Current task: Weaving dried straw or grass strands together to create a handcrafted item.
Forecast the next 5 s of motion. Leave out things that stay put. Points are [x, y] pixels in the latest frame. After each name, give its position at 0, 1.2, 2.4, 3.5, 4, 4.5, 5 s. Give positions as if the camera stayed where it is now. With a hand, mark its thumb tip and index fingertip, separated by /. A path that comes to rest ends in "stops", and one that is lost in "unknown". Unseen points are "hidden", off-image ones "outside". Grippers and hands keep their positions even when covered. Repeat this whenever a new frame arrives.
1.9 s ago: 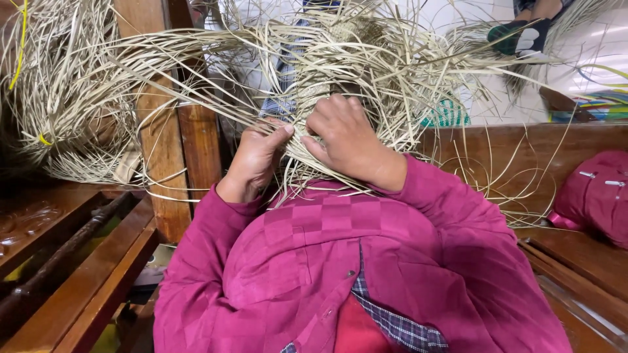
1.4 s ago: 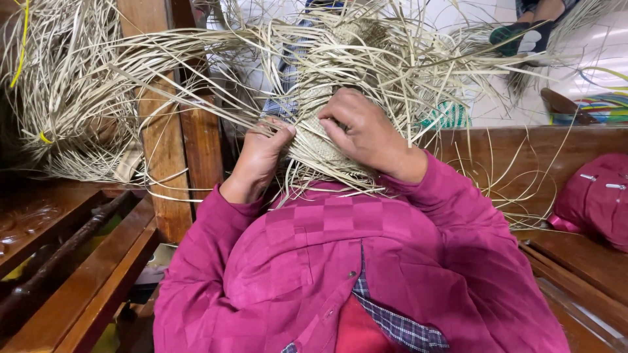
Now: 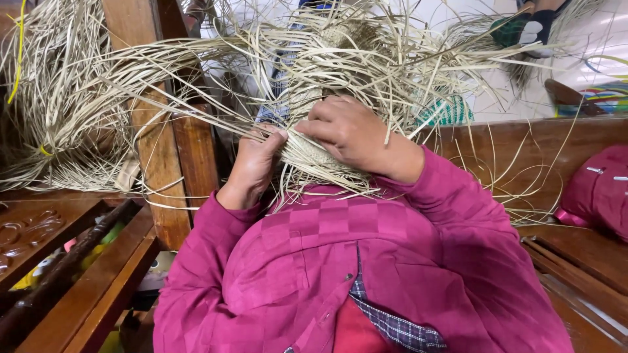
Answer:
left hand: [287, 133]/[282, 136] [288, 131]/[283, 132] [291, 130]/[286, 131] [291, 122]/[289, 122] [293, 123]/[285, 129] stops
right hand: [312, 133]/[304, 130] [319, 118]/[301, 108] [285, 121]/[286, 121] [294, 124]/[293, 118] [291, 123]/[290, 122] [308, 132]/[312, 134] [298, 117]/[306, 117]

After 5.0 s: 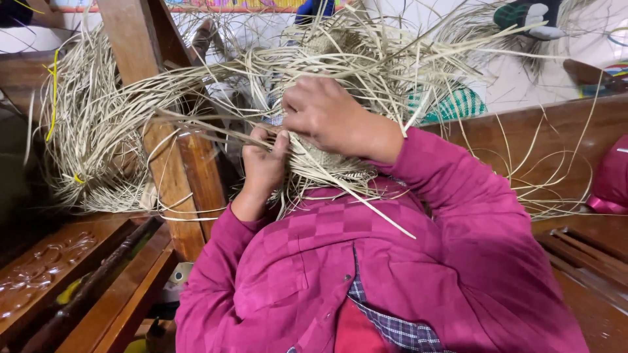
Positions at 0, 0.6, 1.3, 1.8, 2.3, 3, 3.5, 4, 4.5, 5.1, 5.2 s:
left hand: [285, 131]/[281, 137] [283, 130]/[280, 132] [292, 130]/[288, 135] [268, 112]/[266, 113] [286, 142]/[283, 145] [272, 143]/[266, 141] [350, 163]/[350, 148] [336, 154]/[334, 155] [334, 152]/[331, 155] [247, 157]/[245, 157] [261, 156]/[247, 148]
right hand: [286, 125]/[294, 125] [282, 120]/[289, 125] [309, 147]/[297, 156] [369, 176]/[363, 181] [361, 180]/[363, 176] [339, 157]/[340, 150] [351, 169]/[349, 160] [394, 159]/[395, 158] [410, 151]/[411, 153] [408, 150]/[404, 148] [407, 151]/[403, 149]

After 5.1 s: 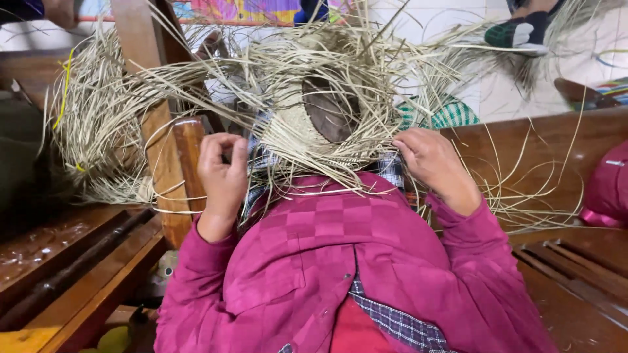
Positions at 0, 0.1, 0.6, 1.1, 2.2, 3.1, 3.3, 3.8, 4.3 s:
partly woven straw piece on a dark form: [324, 106] [323, 105] [312, 106] [309, 104] stops
left hand: [240, 140]/[238, 140] [255, 143]/[242, 136] [263, 136]/[265, 136] stops
right hand: [396, 144]/[393, 143] [394, 144]/[391, 143] [383, 145]/[370, 133] [290, 133]/[290, 120] [265, 128]/[260, 123] [261, 139]/[256, 135] [259, 141]/[258, 134] [262, 141]/[262, 133] [260, 137]/[255, 132]

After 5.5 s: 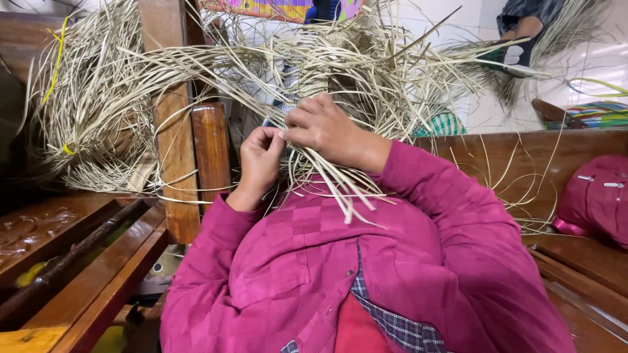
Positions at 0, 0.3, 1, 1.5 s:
right hand: [284, 139]/[289, 137] [275, 132]/[278, 126] [292, 137]/[298, 136] [282, 124]/[291, 123]

